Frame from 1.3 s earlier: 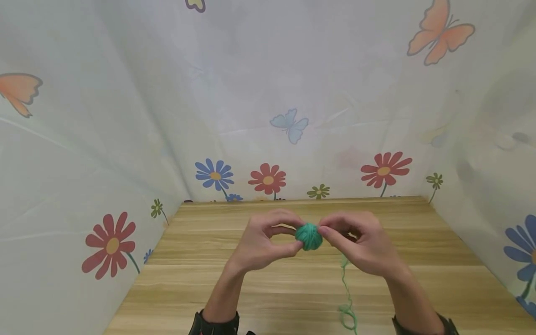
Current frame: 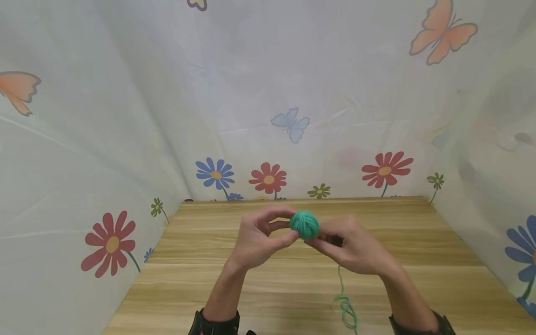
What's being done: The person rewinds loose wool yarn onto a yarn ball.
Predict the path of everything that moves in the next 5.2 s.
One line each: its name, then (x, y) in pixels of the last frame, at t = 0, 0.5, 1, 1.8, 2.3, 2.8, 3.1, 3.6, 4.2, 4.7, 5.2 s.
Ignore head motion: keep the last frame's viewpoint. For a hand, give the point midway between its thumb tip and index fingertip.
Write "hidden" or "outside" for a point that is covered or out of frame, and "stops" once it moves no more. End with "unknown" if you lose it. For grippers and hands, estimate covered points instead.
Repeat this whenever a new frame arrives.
green yarn ball: (305, 225) (304, 223) (313, 247) (312, 242) (300, 223) (306, 230) (311, 241) (315, 251) (308, 233) (302, 220) (305, 226)
left hand: (300, 224) (301, 223) (310, 243) (307, 239) (296, 223) (303, 229) (308, 238) (310, 246) (303, 231) (299, 220) (303, 225)
right hand: (314, 245) (316, 250) (320, 238) (313, 229) (308, 249) (320, 242) (322, 236) (318, 229) (315, 225) (312, 244) (321, 239)

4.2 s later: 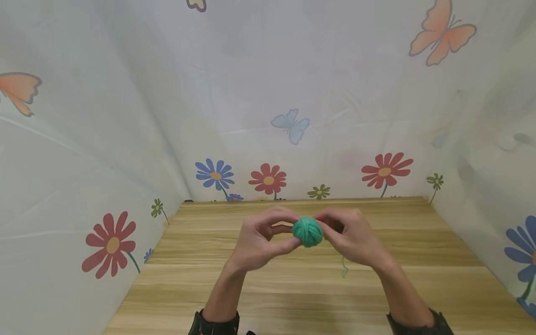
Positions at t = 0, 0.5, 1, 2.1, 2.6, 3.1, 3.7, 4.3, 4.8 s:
green yarn ball: (307, 232) (301, 219) (305, 225) (311, 240) (302, 222) (304, 224) (312, 242) (315, 248) (305, 223)
left hand: (303, 230) (298, 219) (303, 224) (305, 237) (298, 222) (300, 223) (308, 238) (310, 242) (301, 222)
right hand: (314, 225) (311, 243) (320, 238) (315, 225) (312, 246) (318, 247) (322, 234) (315, 227) (312, 241)

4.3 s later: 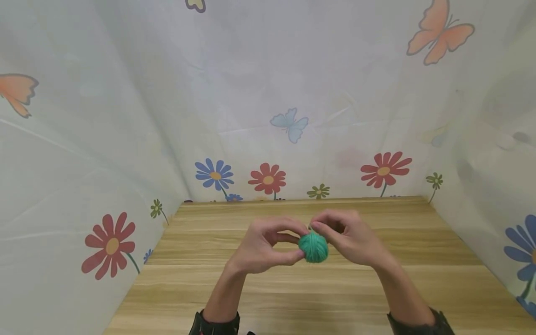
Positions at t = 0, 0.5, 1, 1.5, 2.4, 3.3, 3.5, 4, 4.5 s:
green yarn ball: (313, 248) (304, 224) (302, 221) (305, 228) (311, 243) (298, 221) (301, 220) (301, 233) (305, 250)
left hand: (308, 242) (299, 222) (298, 220) (302, 227) (306, 239) (300, 220) (303, 220) (303, 234) (306, 248)
right hand: (314, 227) (311, 241) (316, 239) (316, 235) (319, 225) (312, 215) (308, 219) (308, 234) (311, 249)

